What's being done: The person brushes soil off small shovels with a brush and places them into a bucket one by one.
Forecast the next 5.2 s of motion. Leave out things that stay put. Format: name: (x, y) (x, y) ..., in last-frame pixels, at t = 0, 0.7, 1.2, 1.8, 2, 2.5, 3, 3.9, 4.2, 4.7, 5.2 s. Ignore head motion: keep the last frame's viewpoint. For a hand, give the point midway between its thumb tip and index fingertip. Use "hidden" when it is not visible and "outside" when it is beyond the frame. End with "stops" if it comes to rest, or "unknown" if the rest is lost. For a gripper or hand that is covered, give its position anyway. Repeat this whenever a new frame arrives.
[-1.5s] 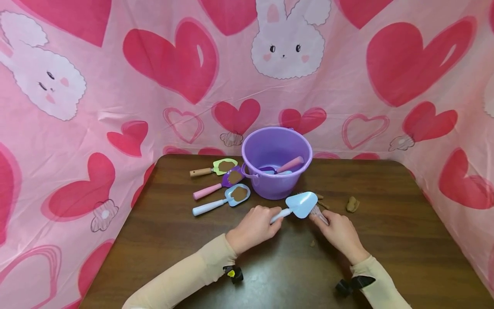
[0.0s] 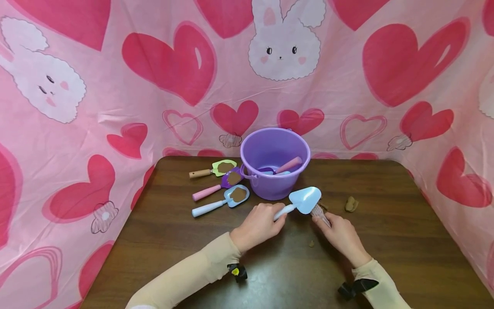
light blue pointed shovel: (299, 203) (299, 203) (299, 206) (300, 202) (300, 204) (296, 203) (298, 208) (299, 206) (292, 185) (264, 158) (262, 166)
pink scrub brush: (321, 215) (322, 214) (324, 213) (316, 217) (325, 212) (334, 202) (319, 220) (331, 205) (329, 208) (324, 212) (322, 216)
left hand: (284, 218) (283, 217) (284, 219) (285, 216) (285, 218) (282, 216) (284, 221) (284, 216) (273, 197) (254, 170) (263, 162)
right hand: (322, 225) (323, 223) (323, 222) (317, 224) (325, 221) (336, 215) (322, 229) (333, 217) (334, 221) (330, 228) (329, 231)

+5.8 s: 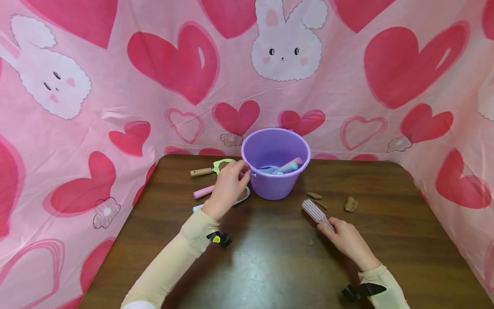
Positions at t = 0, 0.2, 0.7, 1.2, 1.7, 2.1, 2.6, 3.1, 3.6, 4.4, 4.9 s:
light blue square shovel: (234, 200) (234, 200) (234, 200) (227, 200) (227, 201) (230, 205) (253, 212) (277, 212) (287, 210) stops
pink scrub brush: (318, 215) (317, 215) (317, 216) (317, 216) (315, 217) (316, 215) (315, 212) (311, 207) (308, 209) (312, 208) (308, 206)
left hand: (249, 171) (241, 178) (218, 200) (216, 208) (217, 208) (221, 213) (241, 222) (264, 222) (276, 221) stops
right hand: (325, 231) (324, 231) (324, 231) (323, 231) (321, 233) (322, 232) (322, 228) (320, 216) (316, 217) stops

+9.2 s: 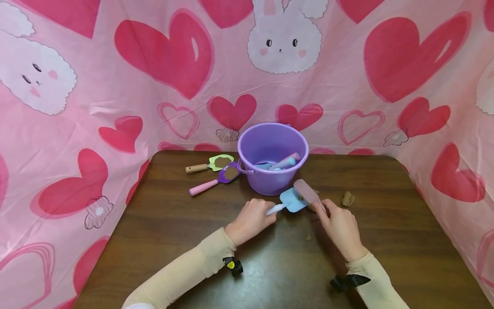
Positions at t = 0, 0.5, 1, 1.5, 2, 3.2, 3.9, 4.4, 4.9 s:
pink scrub brush: (310, 196) (310, 199) (324, 196) (319, 200) (313, 211) (315, 210) (309, 213) (319, 208) (310, 210)
right hand: (318, 209) (319, 212) (330, 211) (329, 216) (317, 225) (316, 222) (310, 224) (318, 219) (312, 222)

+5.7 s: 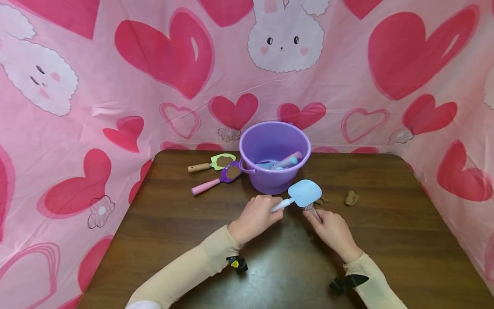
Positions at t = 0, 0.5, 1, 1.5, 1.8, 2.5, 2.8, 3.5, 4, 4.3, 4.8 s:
pink scrub brush: (312, 210) (321, 205) (308, 211) (321, 206) (320, 204) (324, 202) (315, 207) (325, 202) (323, 207) (325, 199) (331, 198)
left hand: (280, 213) (278, 215) (280, 212) (279, 214) (280, 211) (279, 213) (281, 207) (280, 211) (280, 215) (280, 215) (280, 201)
right hand: (314, 221) (322, 216) (311, 222) (322, 215) (322, 216) (325, 214) (318, 219) (326, 216) (324, 217) (331, 214) (333, 216)

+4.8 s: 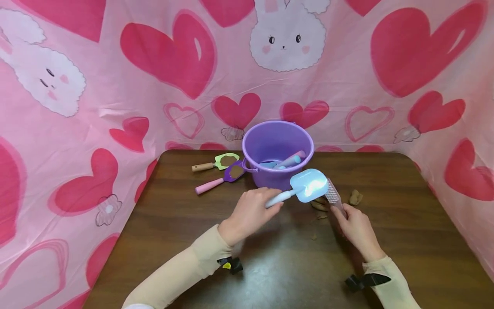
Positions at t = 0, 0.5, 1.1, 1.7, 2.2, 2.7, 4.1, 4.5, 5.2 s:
light blue square shovel: (296, 191) (272, 153) (270, 163) stops
purple shovel with pink handle: (224, 179) (224, 179) (224, 179) (224, 179) (224, 179) (225, 179) (234, 200) (252, 211) (282, 211)
pink scrub brush: (334, 197) (328, 204) (323, 208) (318, 208) (315, 211) (315, 209) (317, 207) (316, 206) (305, 206)
left hand: (282, 200) (261, 165) (272, 158) (244, 162) (217, 180) (213, 187) (222, 206) (239, 217) (273, 216)
right hand: (336, 215) (333, 223) (329, 226) (325, 226) (321, 227) (321, 227) (330, 219) (328, 218) (319, 218)

